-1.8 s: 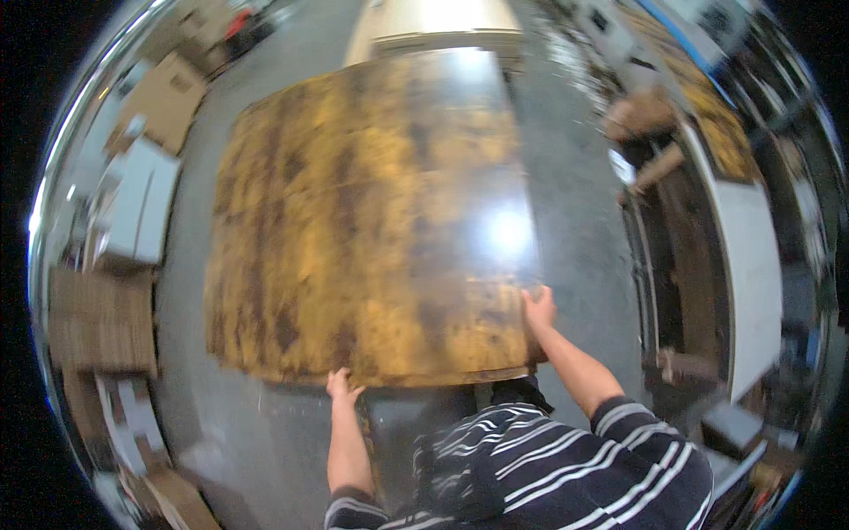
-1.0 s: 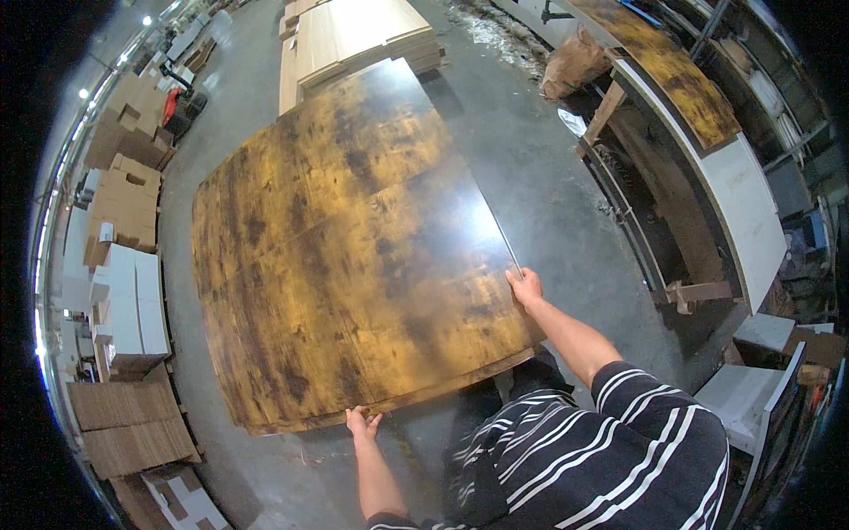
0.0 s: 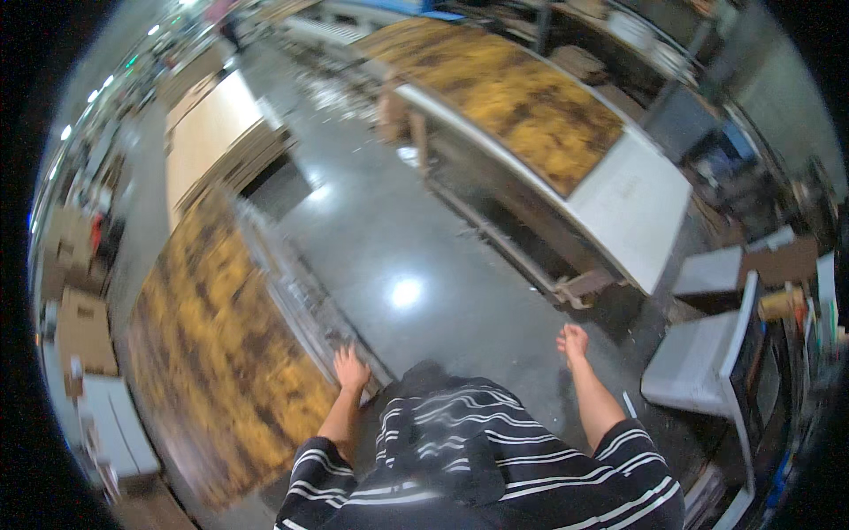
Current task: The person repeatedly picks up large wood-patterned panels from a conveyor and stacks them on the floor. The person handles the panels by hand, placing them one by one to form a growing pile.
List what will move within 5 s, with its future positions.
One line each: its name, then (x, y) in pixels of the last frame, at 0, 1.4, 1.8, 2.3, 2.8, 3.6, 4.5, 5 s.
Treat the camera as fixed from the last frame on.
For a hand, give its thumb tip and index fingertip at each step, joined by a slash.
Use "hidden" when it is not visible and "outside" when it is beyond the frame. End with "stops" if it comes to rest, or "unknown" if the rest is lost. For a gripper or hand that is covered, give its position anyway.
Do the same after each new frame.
yellow-brown wood-patterned panel: (504, 90) (508, 135) (548, 204) (556, 233) (486, 221) (314, 228) (222, 264) (200, 292)
left hand: (368, 365)/(354, 347) (480, 303)/(469, 301) (501, 240)/(486, 254) (519, 275)/(511, 279) (453, 281)/(445, 289) (287, 300)/(294, 303) (242, 275)/(244, 293) (292, 247)/(276, 265)
right hand: (564, 325)/(563, 326) (579, 273)/(574, 280) (655, 336)/(649, 344) (674, 338)/(669, 346) (653, 311)/(647, 321) (482, 133)/(488, 145) (296, 174)/(299, 174) (280, 213)/(283, 214)

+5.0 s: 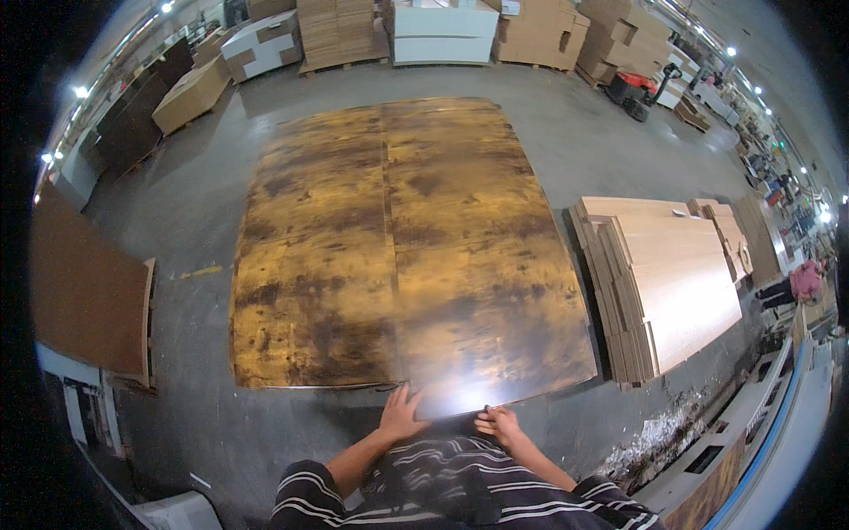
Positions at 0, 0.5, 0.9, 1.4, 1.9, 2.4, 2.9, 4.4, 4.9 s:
yellow-brown wood-patterned panel: (478, 245) (475, 237) (464, 230) (464, 228) (460, 224) (462, 220) (470, 231) (486, 212) (486, 212)
yellow-brown wood-patterned panel: (707, 493) hidden hidden hidden hidden hidden hidden outside outside
left hand: (426, 420)/(421, 390) (418, 419)/(417, 394) (410, 410)/(415, 388) (408, 392)/(407, 368) (402, 382)/(405, 363) (398, 377)/(404, 358) (393, 378)/(398, 358) (407, 425)/(414, 412) (378, 472)/(388, 465)
right hand: (493, 409)/(492, 409) (585, 382)/(589, 356) (584, 371)/(584, 344) (577, 358)/(576, 328) (578, 350)/(575, 320) (578, 348)/(574, 317) (573, 345)/(572, 319) outside outside

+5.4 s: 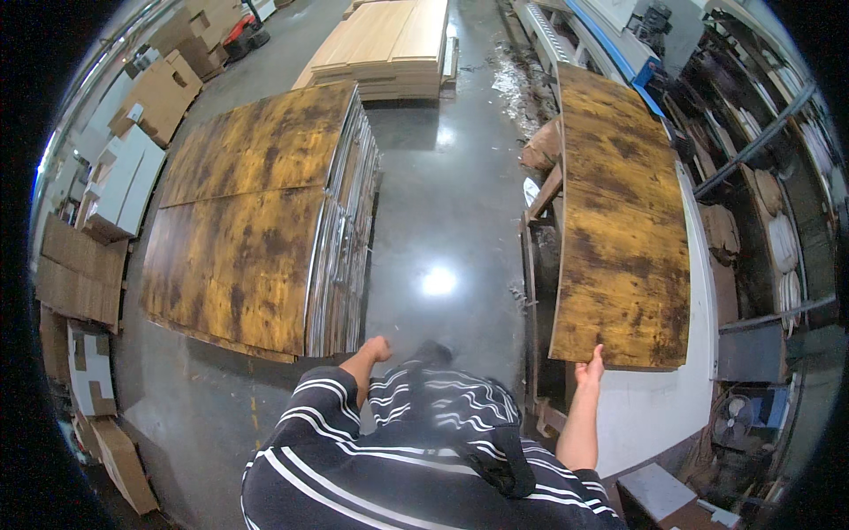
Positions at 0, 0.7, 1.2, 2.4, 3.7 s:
yellow-brown wood-patterned panel: (621, 219) (577, 392) (551, 420) (361, 205) (277, 129)
left hand: (391, 353)/(387, 347) (504, 366)/(492, 359) (483, 404)/(480, 400) (322, 254)/(327, 254) (375, 187)/(349, 190)
right hand: (602, 345)/(592, 345) (538, 526)/(530, 521) outside (573, 267)/(576, 278) (403, 130)/(398, 125)

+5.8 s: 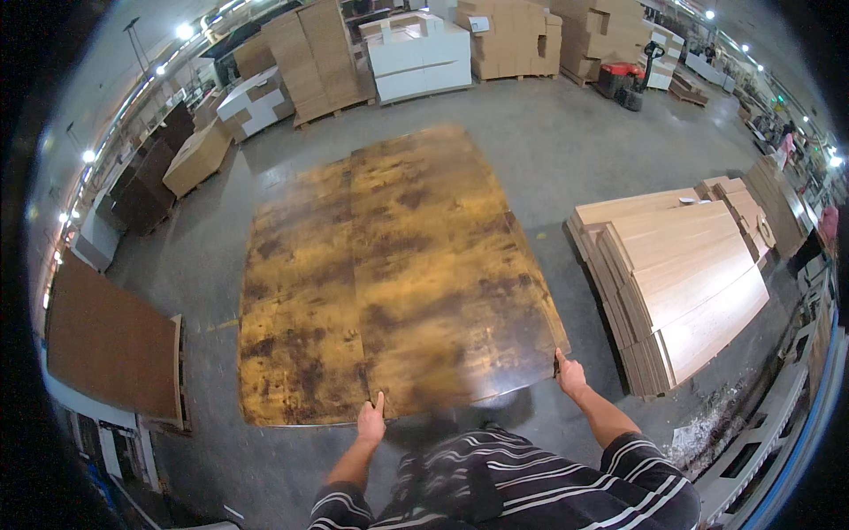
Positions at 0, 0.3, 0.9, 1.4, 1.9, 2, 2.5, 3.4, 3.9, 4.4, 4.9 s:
yellow-brown wood-patterned panel: outside outside outside outside outside outside outside outside outside outside (360, 518)
left hand: (378, 419)/(381, 394) (383, 417)/(380, 391) (427, 436)/(431, 428) (396, 458)/(403, 454) (398, 483)/(404, 480) (386, 493)/(395, 489) (344, 501)/(354, 499) outside/(321, 527) outside/(294, 529) (277, 518)/(282, 517) (302, 456)/(308, 454)
right hand: (561, 371)/(559, 351) (559, 370)/(560, 345) (527, 496)/(538, 494) outside outside outside outside outside outside outside outside

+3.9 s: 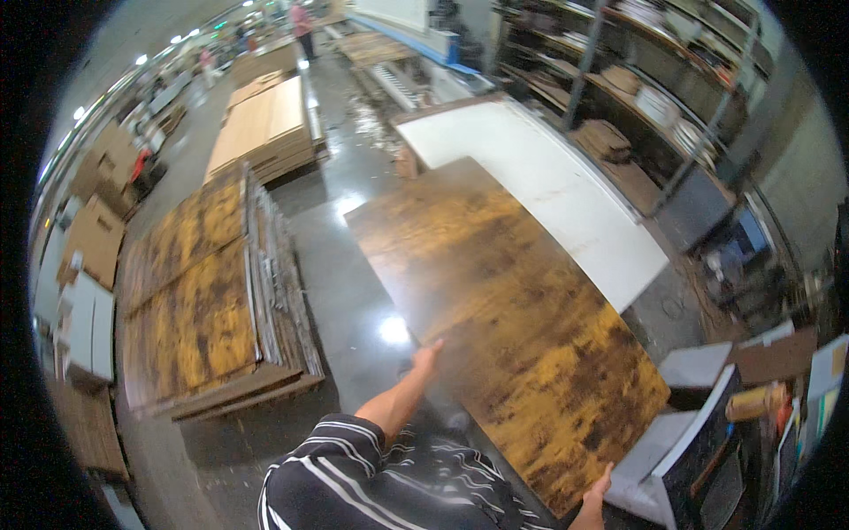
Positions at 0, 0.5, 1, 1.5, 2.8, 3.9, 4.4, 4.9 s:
yellow-brown wood-patterned panel: (511, 318) (464, 310) (356, 266) (301, 226) (200, 221) (190, 224) (187, 229) (187, 233)
left hand: (440, 342)/(436, 346) (396, 341)/(395, 338) (301, 320)/(303, 321) (282, 282)/(281, 292) (269, 228)/(253, 240) (277, 243)/(258, 248) (263, 249)/(245, 253) (264, 258)/(245, 261)
right hand: (612, 461)/(603, 476) (616, 420)/(610, 435) (537, 294)/(537, 309) (447, 200)/(458, 205) (284, 207)/(292, 201) (271, 167)/(254, 169) (261, 173)/(245, 176) (259, 175)/(245, 179)

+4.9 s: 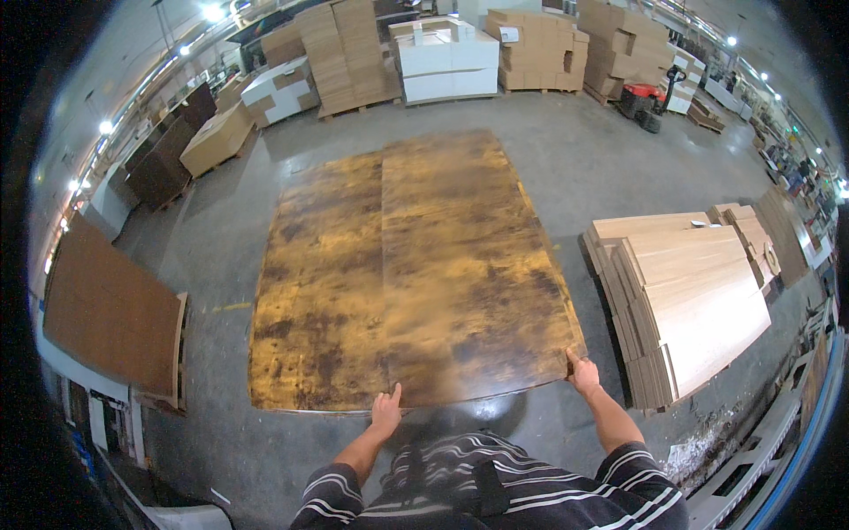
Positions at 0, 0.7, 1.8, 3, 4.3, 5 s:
yellow-brown wood-patterned panel: outside outside outside outside outside (308, 508)
left hand: (399, 411)/(397, 383) (413, 417)/(419, 391) (394, 457)/(401, 455) (280, 449)/(288, 447) (253, 506)/(257, 505) (275, 460)/(278, 456)
right hand: (573, 375)/(569, 350) (549, 412)/(570, 387) outside outside outside outside

